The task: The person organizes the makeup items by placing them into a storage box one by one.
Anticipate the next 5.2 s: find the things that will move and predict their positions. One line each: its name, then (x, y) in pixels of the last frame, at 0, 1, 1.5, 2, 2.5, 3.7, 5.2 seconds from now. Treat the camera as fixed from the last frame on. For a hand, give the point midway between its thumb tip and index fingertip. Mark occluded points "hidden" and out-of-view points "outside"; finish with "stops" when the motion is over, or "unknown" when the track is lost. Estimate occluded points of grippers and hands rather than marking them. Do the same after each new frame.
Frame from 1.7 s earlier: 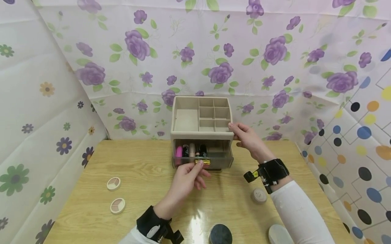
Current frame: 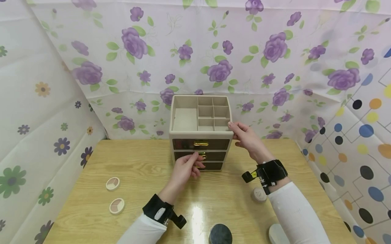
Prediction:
translucent drawer with gold handle: (200, 157) (200, 156) (200, 157) (200, 159) (200, 163) (201, 171) (200, 173)
left hand: (198, 155) (198, 156) (198, 157) (199, 161) (199, 167) (200, 181) (198, 184)

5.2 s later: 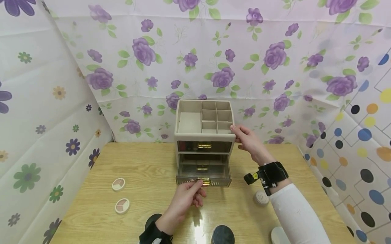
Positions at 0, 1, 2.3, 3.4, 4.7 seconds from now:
small round white makeup palette: (122, 205) (122, 205) (124, 205) (139, 182) (214, 168)
left hand: (202, 184) (191, 185) (132, 204) (146, 180) (216, 168)

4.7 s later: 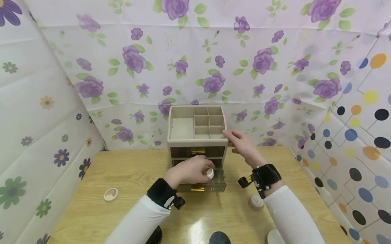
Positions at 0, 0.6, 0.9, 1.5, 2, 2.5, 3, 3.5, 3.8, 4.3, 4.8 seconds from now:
small round white makeup palette: (208, 173) (214, 175) (214, 176) (215, 178) (214, 179) stops
left hand: (210, 172) (216, 175) (216, 177) (214, 175) (213, 173) (212, 174) (212, 175) (212, 175) (213, 174) (210, 168) (199, 164)

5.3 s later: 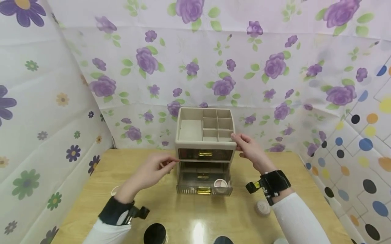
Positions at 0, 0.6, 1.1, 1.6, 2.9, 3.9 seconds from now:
small round white makeup palette: (117, 191) (118, 191) (118, 191) (118, 190) (186, 172) (210, 182)
left hand: (176, 162) (125, 177) (125, 187) (124, 187) (189, 172) (212, 180)

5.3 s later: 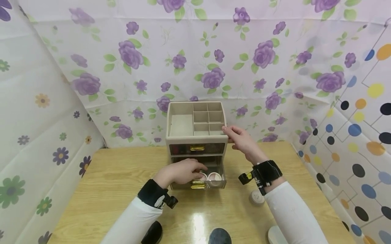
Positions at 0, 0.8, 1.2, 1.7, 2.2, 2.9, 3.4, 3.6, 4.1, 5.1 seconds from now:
small clear square eyeshadow case: hidden hidden hidden (280, 204) (280, 204) (281, 203) (265, 183) (247, 172) (217, 170) (189, 170)
left hand: (203, 171) (170, 134) (168, 133) stops
right hand: (221, 132) (221, 131) (222, 132) (250, 161) (269, 193) (274, 202) (258, 182) (240, 170) (213, 169) (185, 169)

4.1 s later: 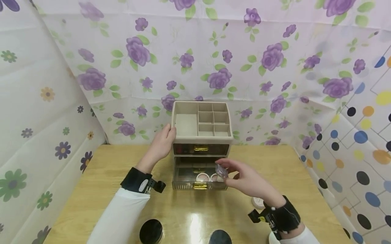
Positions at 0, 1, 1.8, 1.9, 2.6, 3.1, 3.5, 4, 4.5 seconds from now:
small clear square eyeshadow case: (222, 171) (192, 170) (185, 174) (184, 177) stops
right hand: (217, 171) (189, 169) (182, 174) (182, 175) (183, 175) (185, 172) (195, 170) (215, 169) (237, 172)

